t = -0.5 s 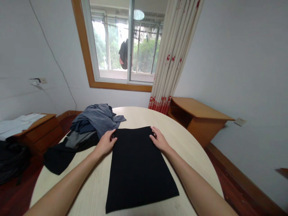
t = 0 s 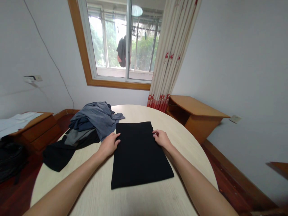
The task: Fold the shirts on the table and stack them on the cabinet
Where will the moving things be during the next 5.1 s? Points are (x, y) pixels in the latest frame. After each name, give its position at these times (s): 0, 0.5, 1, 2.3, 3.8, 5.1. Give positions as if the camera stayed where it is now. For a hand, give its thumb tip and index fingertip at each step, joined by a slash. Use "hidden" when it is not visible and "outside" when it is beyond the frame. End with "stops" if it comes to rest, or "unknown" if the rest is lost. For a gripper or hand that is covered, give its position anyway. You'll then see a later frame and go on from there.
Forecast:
black shirt: (138, 152) (139, 151) (138, 146) (138, 147) (137, 137) (139, 150)
left hand: (119, 140)/(121, 134) (128, 141)/(125, 132) (132, 127)/(128, 121) (115, 169)/(123, 165) (121, 144)/(119, 137) (130, 151)/(127, 139)
right hand: (154, 136)/(151, 133) (145, 134)/(147, 127) (143, 127)/(146, 122) (166, 163)/(157, 159) (157, 142)/(156, 133) (147, 141)/(150, 132)

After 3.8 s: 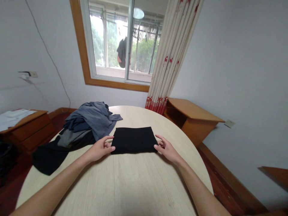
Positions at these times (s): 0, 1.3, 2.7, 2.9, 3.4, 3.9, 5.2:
black shirt: (135, 140) (136, 153) (179, 130) stops
gray-blue polo shirt with black collar: (97, 117) (97, 117) (97, 117) (97, 117) (97, 117) (97, 117) (109, 131)
left hand: (117, 146)/(115, 138) (127, 153)/(123, 141) unknown
right hand: (154, 145)/(154, 136) (145, 143)/(147, 134) (165, 129)/(170, 127) (166, 128)/(171, 126) (141, 140)/(144, 134) (145, 143)/(145, 137) (143, 138)/(139, 134)

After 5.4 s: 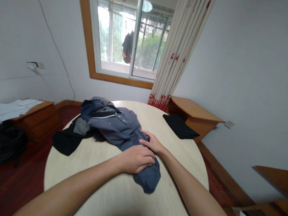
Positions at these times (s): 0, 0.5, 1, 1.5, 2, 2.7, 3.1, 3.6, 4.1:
gray-blue polo shirt with black collar: (125, 133) (125, 133) (126, 134) (129, 133) (127, 143) (132, 150) (145, 173) stops
navy blue shirt: (90, 108) (90, 108) (90, 108) (90, 108) (90, 108) (90, 108) (90, 108) (111, 120) (101, 98)
left hand: (150, 162)/(153, 164) (129, 145)/(131, 137) (131, 137)/(131, 138) (127, 126)/(126, 126) (125, 122)/(125, 130) (147, 177)/(145, 177) (153, 162)/(152, 166) (133, 127)/(132, 117) (109, 79)/(108, 74)
right hand: (140, 140)/(139, 130) (147, 135)/(144, 130) (141, 145)/(139, 130) (155, 142)/(148, 133) (147, 134)/(146, 128) (152, 135)/(151, 136) (146, 136)/(143, 133) (142, 143)/(139, 137) (142, 142)/(140, 138)

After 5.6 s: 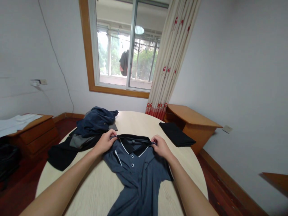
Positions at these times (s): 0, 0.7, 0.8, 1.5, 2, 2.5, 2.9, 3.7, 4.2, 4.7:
gray-blue polo shirt with black collar: (138, 171) (137, 172) (137, 173) (137, 173) (138, 173) (140, 171) (139, 174) (136, 178) stops
left hand: (118, 136)/(116, 137) (113, 136)/(111, 138) (112, 138)/(110, 139) (116, 143)/(116, 146) (121, 147)/(119, 149) (84, 121)/(87, 123) (123, 142)/(123, 142) (117, 166)/(121, 147) (122, 152)/(122, 143) (121, 142)/(120, 143)
right hand: (154, 145)/(152, 144) (156, 139)/(155, 138) (155, 141)/(155, 139) (162, 155)/(160, 151) (161, 149)/(160, 150) (169, 139)/(169, 137) (148, 146)/(148, 143) (148, 149)/(148, 148) (147, 149)/(146, 145) (146, 150)/(145, 145)

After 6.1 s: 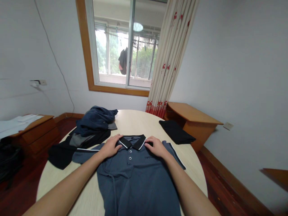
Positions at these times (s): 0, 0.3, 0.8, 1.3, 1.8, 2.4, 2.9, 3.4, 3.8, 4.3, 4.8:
left hand: (121, 145)/(123, 136) (121, 146)/(123, 135) (121, 146)/(124, 137) (120, 146)/(124, 140) (121, 146)/(124, 140) (121, 146)/(124, 140) (121, 146)/(124, 140) (125, 151)/(124, 143) (124, 145)/(121, 146) (124, 148)/(125, 153) (128, 150)/(129, 156)
right hand: (145, 144)/(144, 143) (144, 148)/(142, 145) (144, 148)/(142, 145) (144, 150)/(142, 145) (144, 151)/(141, 146) (143, 151)/(141, 145) (143, 150)/(141, 145) (142, 149)/(140, 145) (143, 145)/(142, 139) (144, 147)/(142, 136) (144, 150)/(140, 137)

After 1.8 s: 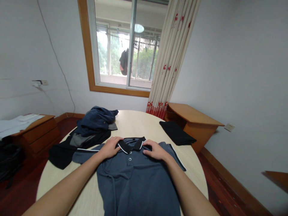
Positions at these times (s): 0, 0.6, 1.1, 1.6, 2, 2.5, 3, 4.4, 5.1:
left hand: (121, 146)/(124, 140) (121, 146)/(124, 140) (121, 147)/(124, 141) (125, 151)/(124, 144) (124, 146)/(121, 147) (124, 148)/(125, 153) (128, 151)/(129, 157) (129, 153)/(136, 154) (127, 150)/(136, 152)
right hand: (144, 152)/(141, 146) (143, 152)/(141, 146) (143, 151)/(141, 146) (142, 150)/(140, 146) (143, 145)/(142, 140) (144, 147)/(142, 137) (144, 150)/(140, 138) (145, 141)/(141, 141) (147, 151)/(137, 142)

